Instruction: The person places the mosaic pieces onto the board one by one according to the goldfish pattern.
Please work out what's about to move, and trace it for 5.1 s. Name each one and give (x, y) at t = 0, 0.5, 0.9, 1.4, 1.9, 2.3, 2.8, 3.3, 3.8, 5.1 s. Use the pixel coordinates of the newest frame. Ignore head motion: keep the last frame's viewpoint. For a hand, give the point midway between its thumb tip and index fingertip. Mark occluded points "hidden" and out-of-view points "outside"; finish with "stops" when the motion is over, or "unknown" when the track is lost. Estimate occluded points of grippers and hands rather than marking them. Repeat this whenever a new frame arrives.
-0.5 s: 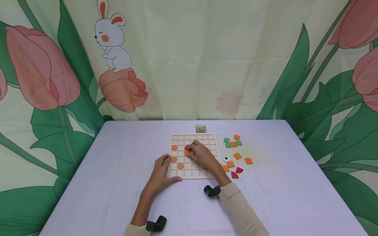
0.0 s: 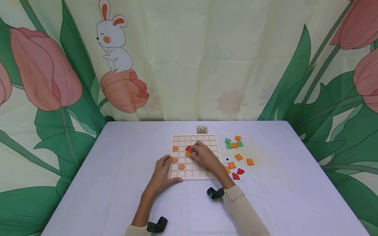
white eye tile with black dot: (227, 160) (227, 159) (227, 159) (227, 158) (227, 155) (226, 155) (216, 155) (202, 158) (191, 160) (189, 159)
right hand: (191, 154) (203, 151) (219, 153) (227, 159) (229, 157) (228, 156) (218, 156) (203, 160) (192, 161) (190, 161)

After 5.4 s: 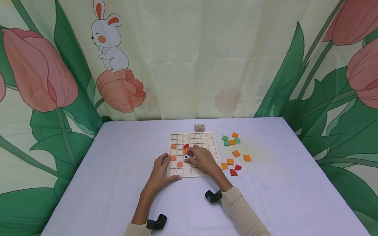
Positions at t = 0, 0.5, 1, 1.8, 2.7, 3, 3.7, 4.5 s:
red quarter-circle tile: (233, 173) (233, 173) (233, 173) (233, 173) (231, 168) stops
right hand: (188, 159) (191, 156) (208, 153) (233, 167) (232, 172) (232, 171) (235, 168) (236, 168)

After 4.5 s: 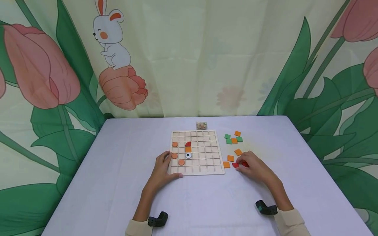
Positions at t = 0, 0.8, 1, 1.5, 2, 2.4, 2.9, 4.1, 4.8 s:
red quarter-circle tile: (236, 165) (222, 158) (216, 157) (201, 159) (192, 162) stops
right hand: (239, 168) (224, 161) (219, 159) (204, 161) (194, 164) (191, 164) (191, 164) (198, 158) (229, 157)

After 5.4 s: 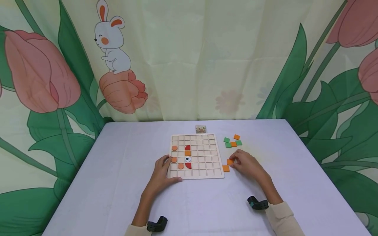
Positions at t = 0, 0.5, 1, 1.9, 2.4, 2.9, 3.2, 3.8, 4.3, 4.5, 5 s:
orange square tile: (230, 162) (230, 162) (229, 161) (208, 157) (196, 154) stops
right hand: (232, 164) (233, 164) (232, 163) (209, 159) (197, 155) (196, 154) (198, 154) (217, 159) (228, 169) (228, 167) (229, 165)

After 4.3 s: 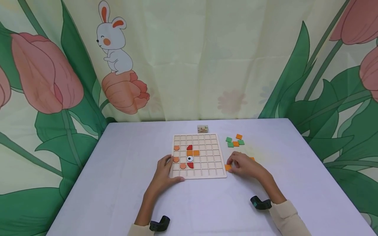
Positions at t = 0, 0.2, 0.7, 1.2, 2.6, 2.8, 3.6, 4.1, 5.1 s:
orange square tile: (228, 167) (228, 165) (228, 163) (217, 159) (197, 159) stops
orange square tile: (240, 155) (240, 155) (240, 155) (240, 155) (240, 155) (240, 155) (240, 155) (239, 155) (210, 164)
right hand: (230, 169) (230, 167) (230, 165) (218, 161) (203, 158) (210, 157) (241, 155) (241, 158) (212, 166)

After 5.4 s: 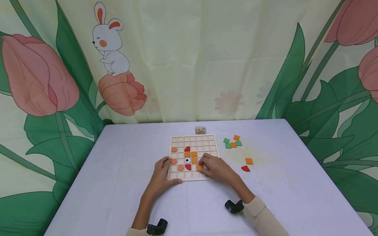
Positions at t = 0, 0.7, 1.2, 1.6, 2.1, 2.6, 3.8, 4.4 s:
orange square tile: (249, 161) (249, 161) (249, 161) (249, 161) (249, 160) (248, 160) (238, 153) (217, 153)
right hand: (201, 170) (197, 169) (197, 168) (208, 160) (237, 154) (248, 161) (240, 154) (219, 156)

